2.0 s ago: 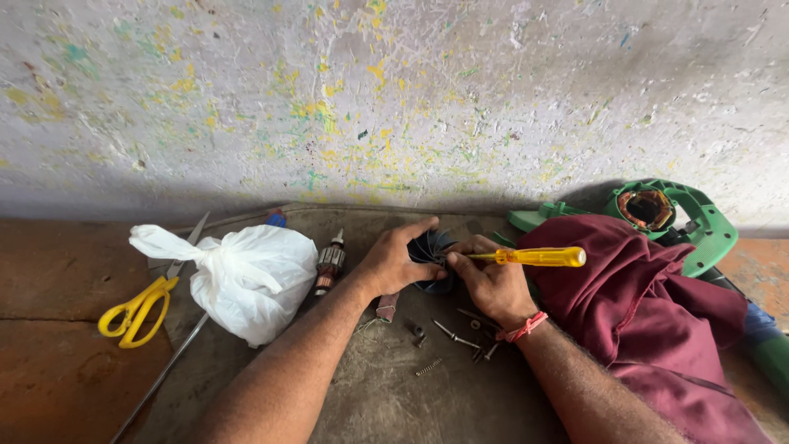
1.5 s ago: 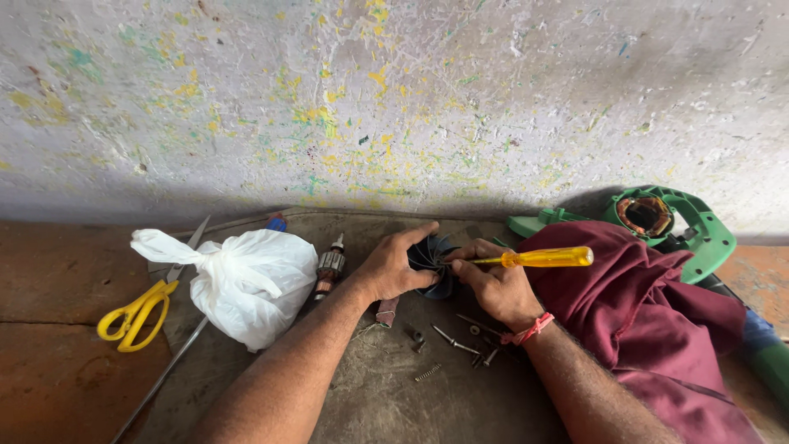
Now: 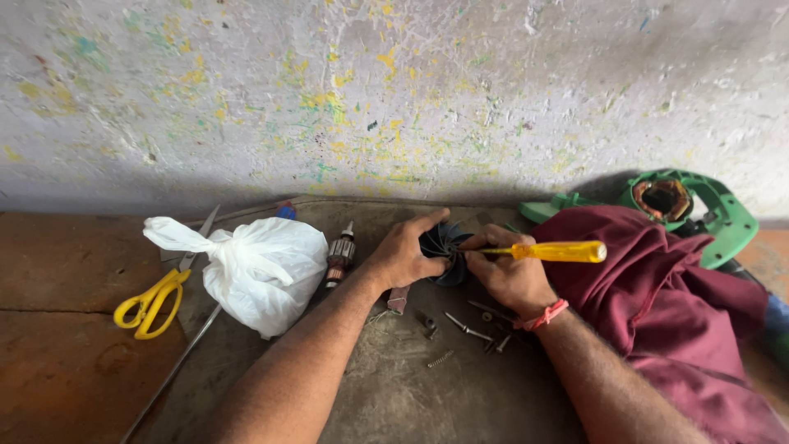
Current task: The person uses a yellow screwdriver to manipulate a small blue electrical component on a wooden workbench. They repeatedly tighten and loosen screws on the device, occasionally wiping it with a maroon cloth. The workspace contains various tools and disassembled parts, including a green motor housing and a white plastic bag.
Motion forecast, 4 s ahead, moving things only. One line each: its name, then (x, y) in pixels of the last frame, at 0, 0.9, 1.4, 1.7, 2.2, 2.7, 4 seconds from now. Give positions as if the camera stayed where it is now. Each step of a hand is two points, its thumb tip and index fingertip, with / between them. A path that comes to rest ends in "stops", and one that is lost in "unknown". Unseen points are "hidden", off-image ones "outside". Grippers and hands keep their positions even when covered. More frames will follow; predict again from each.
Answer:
dark blue fan impeller: (444, 250) (441, 224) (442, 255) stops
yellow screwdriver: (538, 252) (531, 231) (515, 265) (535, 254) (524, 256) (521, 242) (520, 266)
left hand: (446, 267)/(445, 208) (444, 245)/(443, 193) (446, 272)/(445, 218) stops
right hand: (468, 253)/(464, 244) (461, 234)/(464, 229) (461, 259)/(463, 251) (464, 262)/(464, 255) (464, 259)/(468, 253) (465, 266)/(469, 265) (457, 259)/(462, 252)

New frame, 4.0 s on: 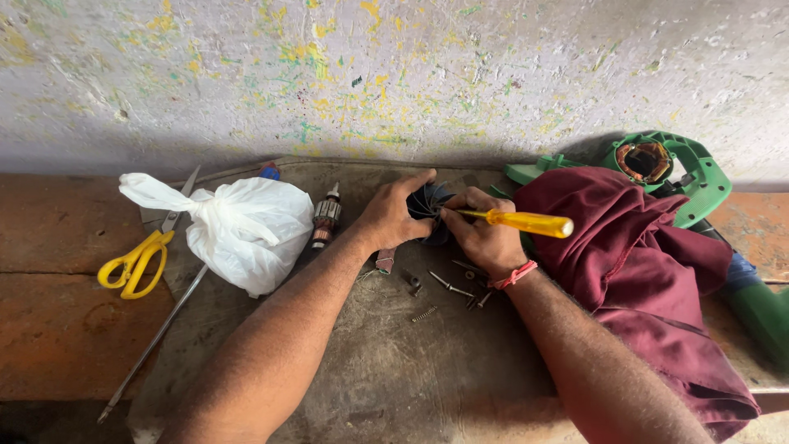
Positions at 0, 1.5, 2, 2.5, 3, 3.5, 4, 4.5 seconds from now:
yellow screwdriver: (508, 220) (523, 211) (513, 212) (523, 211) (518, 217) (500, 224) (507, 219) (524, 211)

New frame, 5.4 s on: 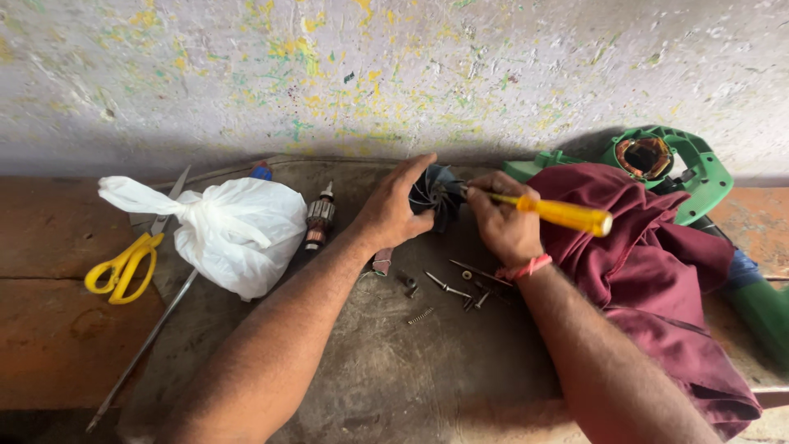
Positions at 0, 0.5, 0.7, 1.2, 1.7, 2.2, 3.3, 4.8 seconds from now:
dark blue fan impeller: (438, 195) (423, 185) (368, 133) (428, 174) (436, 192) (435, 189) (435, 188) (439, 197)
yellow screwdriver: (540, 207) (503, 171) (445, 184) (375, 189) stops
maroon cloth: (634, 279) (634, 279) (634, 279) (647, 284) (616, 278) (618, 281) (619, 282) (624, 281)
left hand: (431, 216)/(429, 157) (420, 203)/(412, 143) (377, 155)/(350, 95) (435, 204)/(422, 133) (438, 215)/(434, 156) stops
right hand: (471, 192)/(469, 186) (470, 190)/(471, 215) (449, 211)/(463, 174) (586, 185)/(601, 190) (454, 184)/(466, 185) (446, 229)/(449, 215) (447, 236)/(448, 210) (470, 199)/(468, 186)

